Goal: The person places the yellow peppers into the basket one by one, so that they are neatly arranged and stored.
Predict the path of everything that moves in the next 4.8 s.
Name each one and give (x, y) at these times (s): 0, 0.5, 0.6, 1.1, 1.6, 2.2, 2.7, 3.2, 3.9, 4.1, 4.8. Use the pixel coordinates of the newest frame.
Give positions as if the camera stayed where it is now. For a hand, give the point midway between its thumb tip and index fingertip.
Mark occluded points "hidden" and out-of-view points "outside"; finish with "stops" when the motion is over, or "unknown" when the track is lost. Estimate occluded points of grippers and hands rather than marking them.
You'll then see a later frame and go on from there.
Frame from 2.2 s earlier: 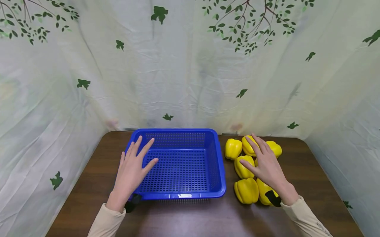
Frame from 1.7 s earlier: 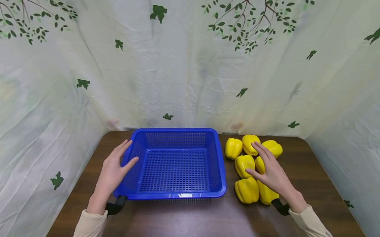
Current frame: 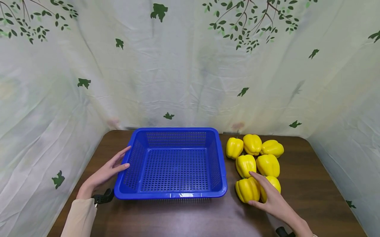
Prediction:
yellow bell pepper: (248, 190) (248, 190) (248, 190) (248, 190) (247, 192) (247, 180) (243, 167) (224, 155) (201, 148) (194, 146) (170, 143)
right hand: (242, 186) (241, 189) (241, 189) (242, 190) (242, 191) (245, 181) (241, 167) (225, 155) (199, 147) (192, 145) (168, 142)

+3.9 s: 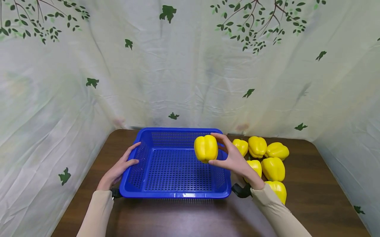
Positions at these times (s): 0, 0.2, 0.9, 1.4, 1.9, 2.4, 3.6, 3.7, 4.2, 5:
yellow bell pepper: (206, 148) (199, 146) (175, 143) (164, 145) (160, 147) (158, 149) (156, 151) stops
right hand: (204, 147) (197, 145) (173, 142) (161, 143) (156, 145) (154, 147) (152, 150) (152, 150) (152, 151) (160, 139)

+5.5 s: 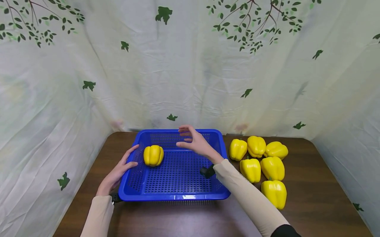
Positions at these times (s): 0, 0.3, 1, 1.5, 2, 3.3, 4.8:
right hand: (172, 135) (185, 134) (210, 138) (231, 147) (249, 156) (270, 184) (269, 188)

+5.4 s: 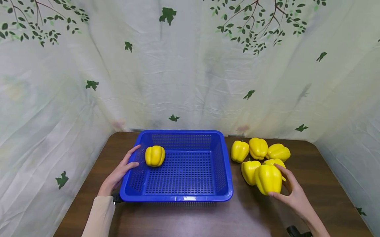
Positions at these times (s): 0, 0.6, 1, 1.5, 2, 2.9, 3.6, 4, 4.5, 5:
yellow bell pepper: (268, 180) (251, 162) (238, 153) (223, 147) (208, 142) (186, 143) (177, 147) (174, 149) (174, 152) (174, 154)
right hand: (266, 177) (250, 159) (237, 151) (222, 144) (206, 139) (183, 140) (173, 144) (169, 146) (168, 149) (168, 152)

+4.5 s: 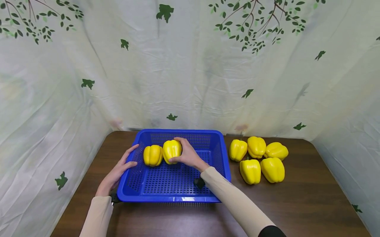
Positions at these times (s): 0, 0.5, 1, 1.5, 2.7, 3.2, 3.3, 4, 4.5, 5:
right hand: (166, 148) (166, 151) (167, 150) (166, 147) (189, 136) (205, 136) (208, 137) (235, 142) (248, 152) (251, 164)

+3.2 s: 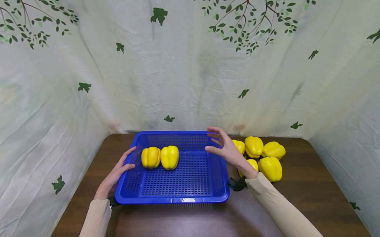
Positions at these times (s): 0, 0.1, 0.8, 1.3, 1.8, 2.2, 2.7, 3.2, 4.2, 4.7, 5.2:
yellow bell pepper: (248, 170) (248, 170) (248, 170) (248, 170) (248, 170) (248, 170) (248, 170) (247, 172) (246, 161) (239, 153) (228, 147)
right hand: (202, 137) (205, 137) (231, 142) (245, 152) (249, 163) (247, 166) (245, 168) (243, 170) (244, 159) (238, 150) (227, 144)

